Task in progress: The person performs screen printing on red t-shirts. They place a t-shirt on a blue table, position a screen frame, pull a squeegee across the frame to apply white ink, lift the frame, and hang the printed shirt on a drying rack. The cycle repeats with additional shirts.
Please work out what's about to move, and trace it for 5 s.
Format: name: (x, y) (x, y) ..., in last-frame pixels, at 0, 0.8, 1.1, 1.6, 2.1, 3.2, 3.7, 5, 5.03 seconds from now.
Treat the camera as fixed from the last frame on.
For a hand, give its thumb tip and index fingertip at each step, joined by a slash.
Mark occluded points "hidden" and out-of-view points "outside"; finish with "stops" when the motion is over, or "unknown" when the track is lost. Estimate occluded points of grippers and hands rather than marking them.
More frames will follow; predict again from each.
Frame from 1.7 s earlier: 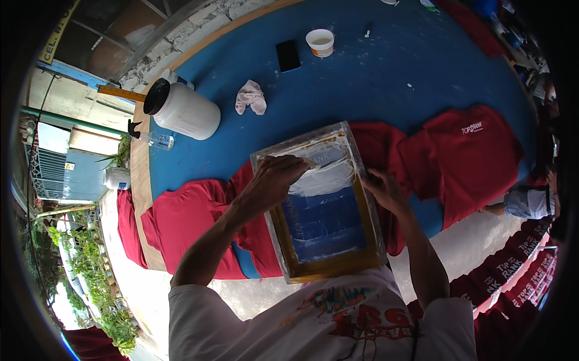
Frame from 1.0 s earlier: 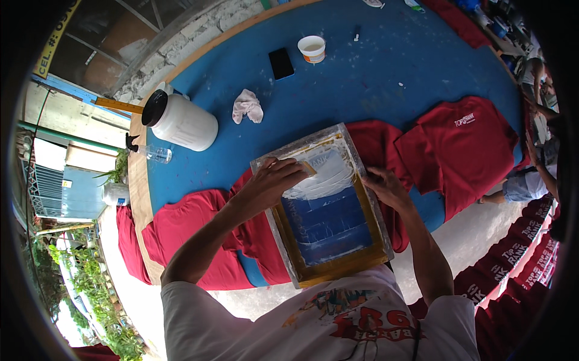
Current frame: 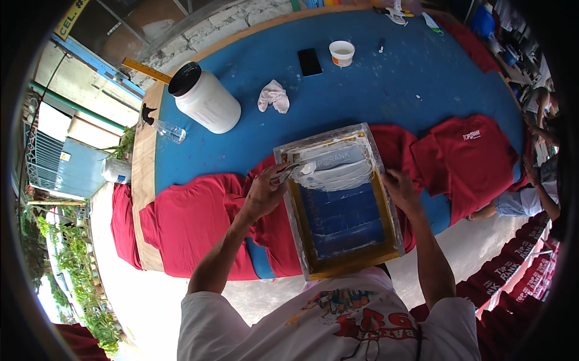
wooden screen printing frame: (338, 202) (327, 230) (260, 268) (201, 250) (201, 232) (202, 231) (200, 231) stops
small squeegee with metal handle: (293, 171) (276, 194) (207, 248) (161, 235) (171, 210) (189, 204) (170, 212) (170, 203) (170, 202)
left hand: (285, 185)/(289, 165) (267, 207)/(273, 186) (202, 261)/(209, 239) (158, 243)/(163, 229) (165, 216)/(172, 206) (190, 212)/(196, 204) (165, 218)/(172, 214) (158, 217)/(168, 210) (156, 217)/(167, 210)
right hand: (382, 175)/(383, 171) (400, 194)/(400, 181) (312, 245)/(319, 229) (224, 231)/(230, 219) (227, 213)/(238, 203) (228, 214)/(237, 206) (228, 214)/(236, 207) (224, 216)/(233, 208) (222, 217)/(231, 209)

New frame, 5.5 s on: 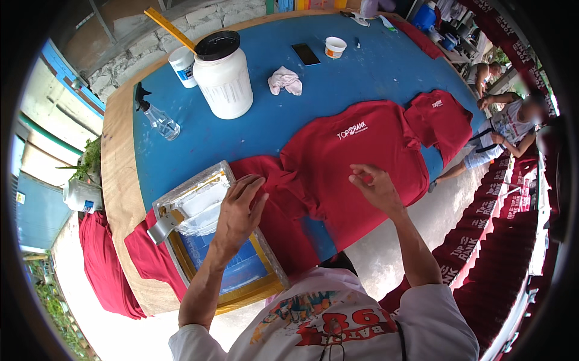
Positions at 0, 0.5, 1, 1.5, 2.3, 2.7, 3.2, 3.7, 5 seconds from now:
red t-shirt with white logo: (355, 171) (351, 172) (396, 169) (424, 119) (496, 122) (442, 184) (413, 159) (366, 159) (378, 142)
left hand: (263, 197)/(261, 180) (287, 146)/(282, 144) (312, 179)/(304, 186) outside (442, 209)/(412, 210) (384, 287)/(378, 287) (334, 153)/(324, 155) (292, 130)/(284, 126) (345, 135)/(338, 116)
right hand: (351, 178)/(353, 166) (380, 110)/(378, 101) (437, 101)/(434, 104) (453, 10)/(445, 8) (513, 98)/(509, 102) (504, 175)/(505, 177) (456, 117)/(457, 125) (400, 113)/(403, 111) (427, 151)/(435, 148)

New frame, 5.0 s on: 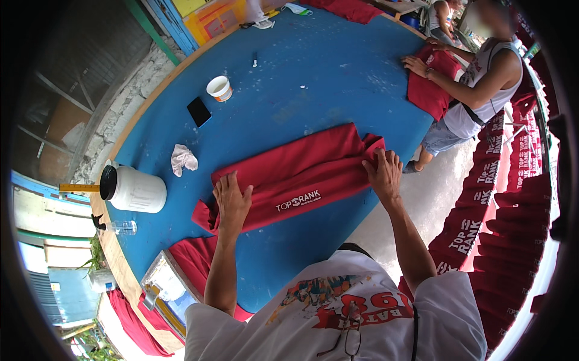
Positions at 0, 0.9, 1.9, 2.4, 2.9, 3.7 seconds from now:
red t-shirt with white logo: (294, 179) (401, 173) (553, 168) (534, 201) (527, 175) hidden
left hand: (252, 189)/(236, 174) (394, 161)/(385, 144) (557, 159)/(555, 156) (546, 191)/(546, 184) (510, 177)/(508, 171) (251, 279)/(251, 276)
right hand: (366, 163)/(378, 154) (458, 182)/(459, 166) unknown

